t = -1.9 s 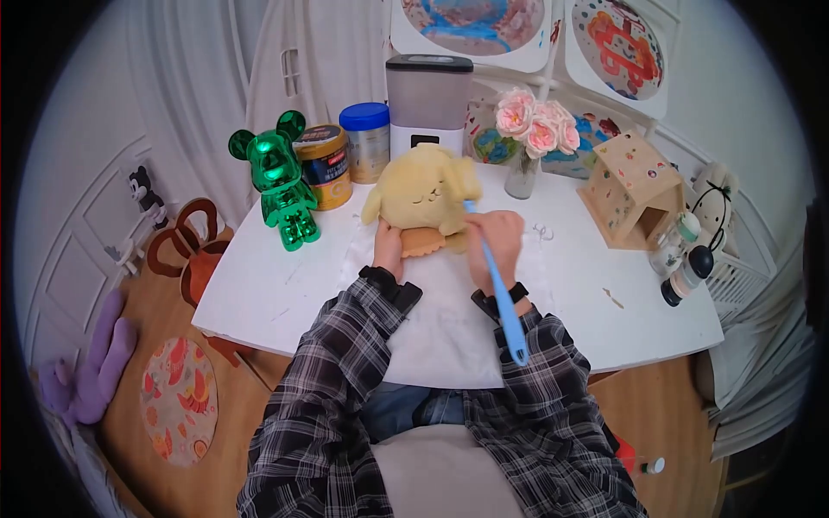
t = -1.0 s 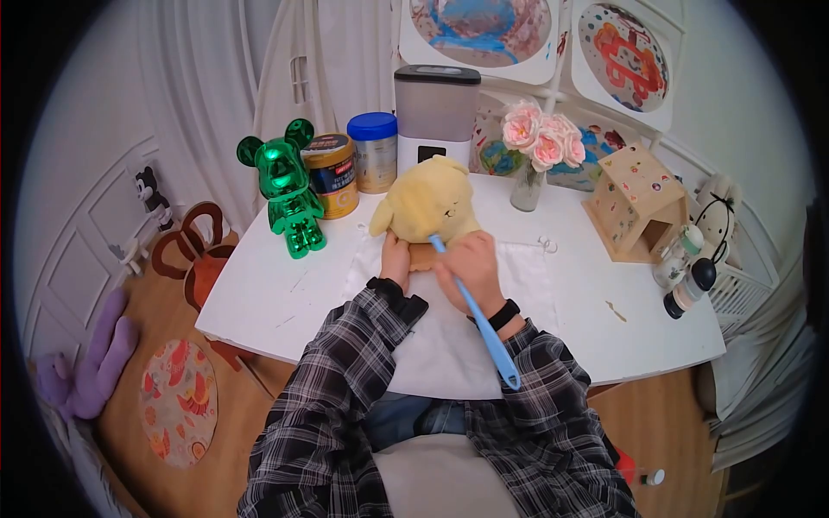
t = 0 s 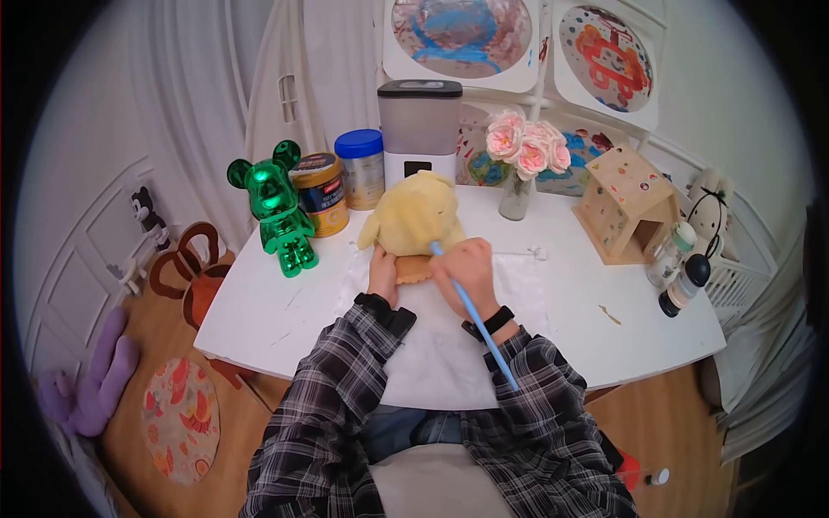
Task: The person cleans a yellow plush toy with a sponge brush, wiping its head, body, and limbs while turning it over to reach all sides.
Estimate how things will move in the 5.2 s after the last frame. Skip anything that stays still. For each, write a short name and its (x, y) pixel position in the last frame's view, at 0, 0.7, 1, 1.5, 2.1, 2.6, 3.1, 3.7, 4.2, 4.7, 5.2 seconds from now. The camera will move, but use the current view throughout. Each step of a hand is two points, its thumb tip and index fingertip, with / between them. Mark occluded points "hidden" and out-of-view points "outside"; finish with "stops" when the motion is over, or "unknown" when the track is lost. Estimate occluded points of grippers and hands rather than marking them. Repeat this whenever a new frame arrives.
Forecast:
sponge brush with blue handle: (459, 289) (475, 297) (450, 296) (450, 295) (471, 299) (471, 304) (479, 302) (465, 297) (467, 284) (498, 273) (500, 268)
right hand: (440, 266)/(441, 267) (452, 264)/(450, 264) (435, 272)/(429, 267) (430, 274)/(429, 272) (444, 269)/(444, 268) (438, 272)/(443, 276) (447, 267)/(447, 270) (439, 271)/(437, 274) (455, 256)/(450, 248) (486, 241)/(477, 238) (482, 244)/(473, 241)

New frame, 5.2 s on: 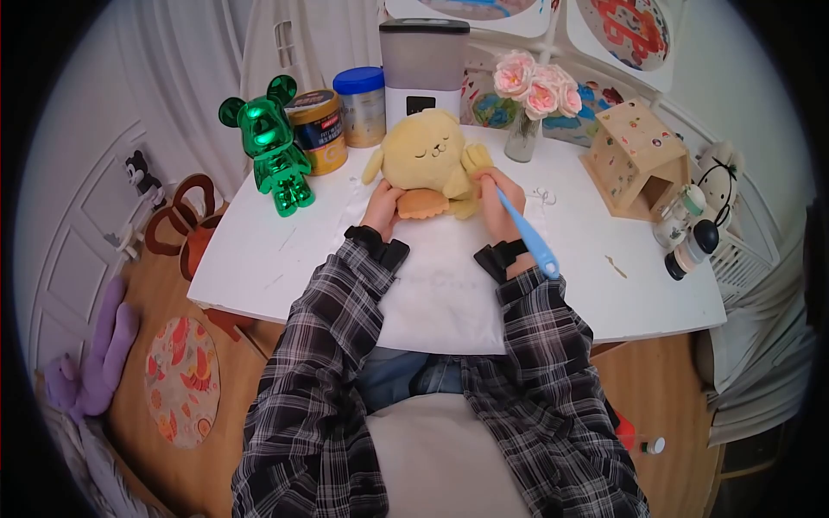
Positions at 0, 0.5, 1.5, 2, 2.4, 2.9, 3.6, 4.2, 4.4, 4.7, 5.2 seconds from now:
sponge brush with blue handle: (506, 205) (511, 213) (482, 225) (481, 215) (503, 227) (499, 222) (520, 217) (487, 210) (496, 213) (468, 214) (468, 207)
right hand: (488, 178)/(478, 176) (486, 179)/(480, 175) (458, 190)/(450, 188) (460, 187)/(459, 162) (480, 185)/(475, 168) (476, 192)/(469, 166) (499, 179)/(493, 164) (470, 182)/(468, 166) (474, 181)/(470, 172) (456, 187)/(452, 179) (453, 189)/(447, 178)

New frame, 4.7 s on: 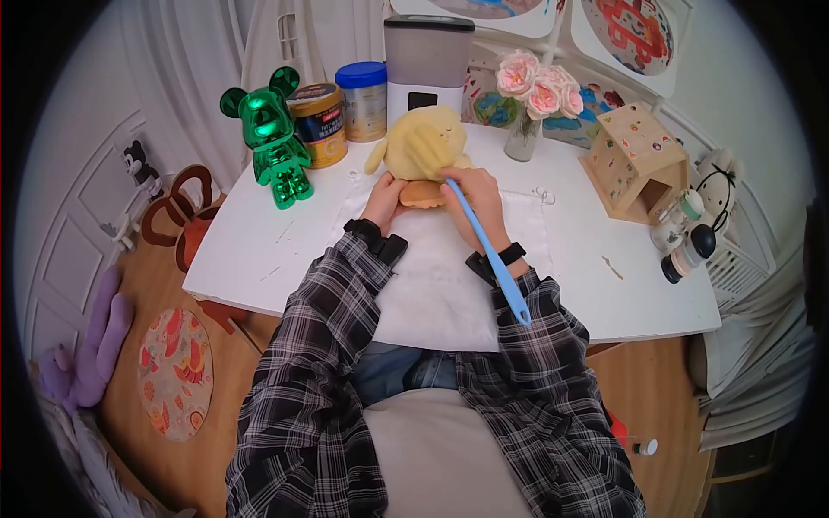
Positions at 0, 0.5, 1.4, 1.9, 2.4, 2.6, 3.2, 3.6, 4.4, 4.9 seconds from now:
sponge brush with blue handle: (468, 211) (468, 203) (466, 205) (466, 209) (462, 211) (491, 212) (496, 217) (495, 214) (460, 215) (462, 216)
right hand: (457, 183)/(453, 175) (454, 185)/(448, 174) (451, 186)/(446, 179) (444, 191)/(440, 184) (444, 192)/(440, 184) (464, 183)/(460, 181) (464, 185)/(461, 184) (464, 182)/(463, 182) (442, 193)/(441, 185) (441, 195)/(441, 186)

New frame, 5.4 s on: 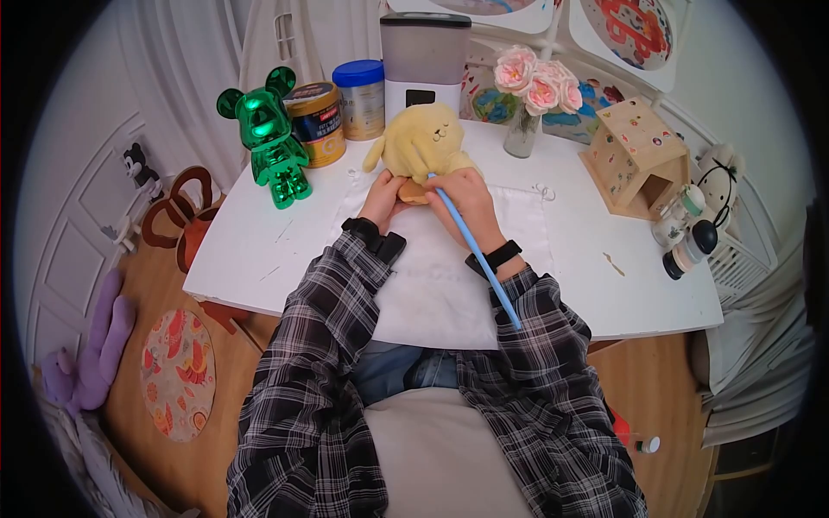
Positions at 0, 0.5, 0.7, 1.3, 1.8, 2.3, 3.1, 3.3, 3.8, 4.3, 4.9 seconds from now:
sponge brush with blue handle: (456, 216) (456, 216) (486, 218) (487, 219) (488, 218) (482, 215) (474, 212) (470, 204) (510, 188) (526, 162) (522, 172)
right hand: (438, 191)/(438, 184) (437, 195)/(436, 188) (461, 182)/(461, 179) (459, 184)/(458, 179) (464, 183)/(463, 176) (465, 180)/(465, 171) (459, 181)/(458, 170) (455, 180)/(454, 165) (491, 162)/(479, 156) (535, 155)/(523, 150) (529, 165)/(520, 160)

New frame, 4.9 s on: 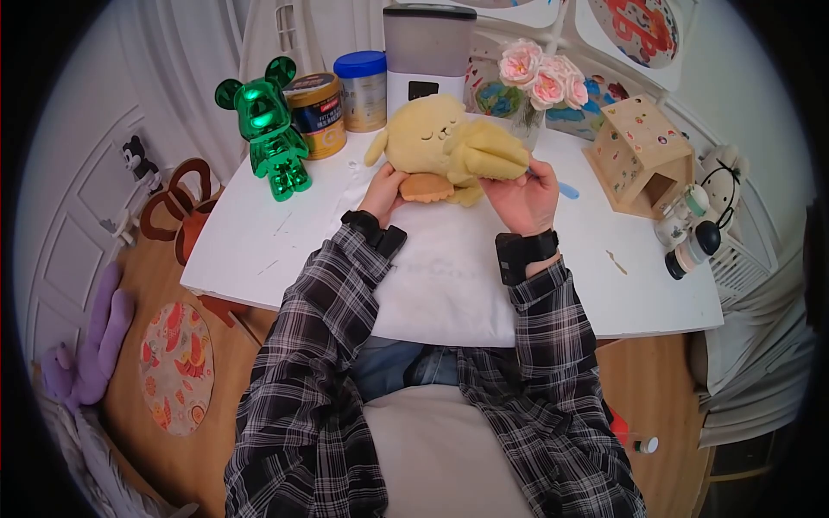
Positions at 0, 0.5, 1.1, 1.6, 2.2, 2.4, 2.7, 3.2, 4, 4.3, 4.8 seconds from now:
yellow plush dog toy: (426, 146) (427, 149) (428, 150) (429, 152) (430, 152) (430, 152) (431, 151) (430, 151) (431, 153) (435, 162) (441, 163)
sponge brush with blue handle: (527, 167) (536, 174) (545, 180) (519, 191) (531, 197) (508, 200) (521, 198) (511, 199) (515, 199) (484, 201) (515, 206)
left hand: (409, 169)/(416, 162) (408, 175)/(414, 165) (409, 177)/(414, 164) (409, 178)/(414, 164) (410, 177)/(415, 165) (410, 178)/(415, 165) (411, 177)/(416, 164) (410, 177)/(414, 164) (411, 179)/(415, 164) (421, 180)/(417, 160) (424, 183)/(422, 162)
right hand: (535, 160)/(526, 154) (524, 156)/(514, 151) (526, 158)/(513, 155) (501, 160)/(496, 151) (509, 160)/(501, 155) (491, 163)/(484, 156) (501, 162)/(496, 157) (494, 162)/(488, 157) (496, 164)/(492, 159) (468, 179)/(466, 163) (503, 169)/(499, 160)

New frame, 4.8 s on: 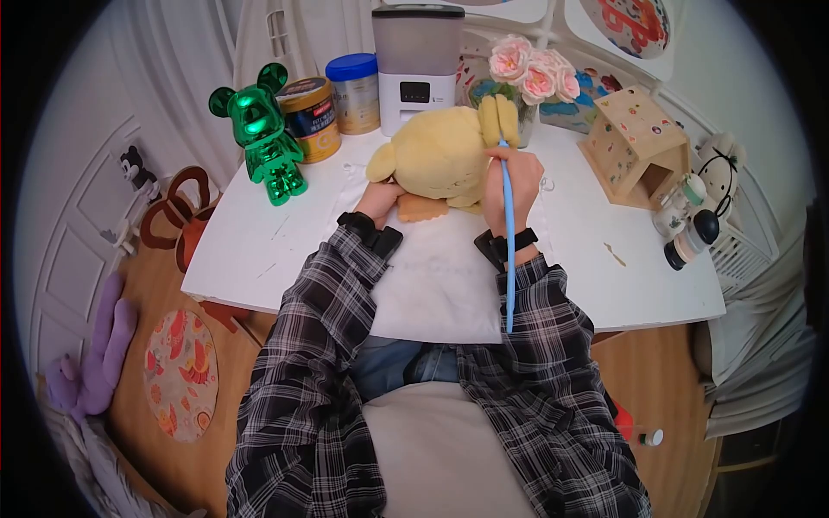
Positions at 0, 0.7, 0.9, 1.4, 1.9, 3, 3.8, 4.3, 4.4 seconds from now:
sponge brush with blue handle: (508, 201) (479, 216) (496, 205) (505, 196) (491, 195) (489, 195) (457, 206) (459, 207) (478, 202)
right hand: (494, 165)/(490, 156) (460, 181)/(454, 173) (483, 166)/(476, 160) (495, 159)/(488, 151) (477, 160)/(474, 150) (474, 164)/(471, 153) (443, 180)/(439, 168) (444, 181)/(441, 170) (459, 169)/(457, 162)

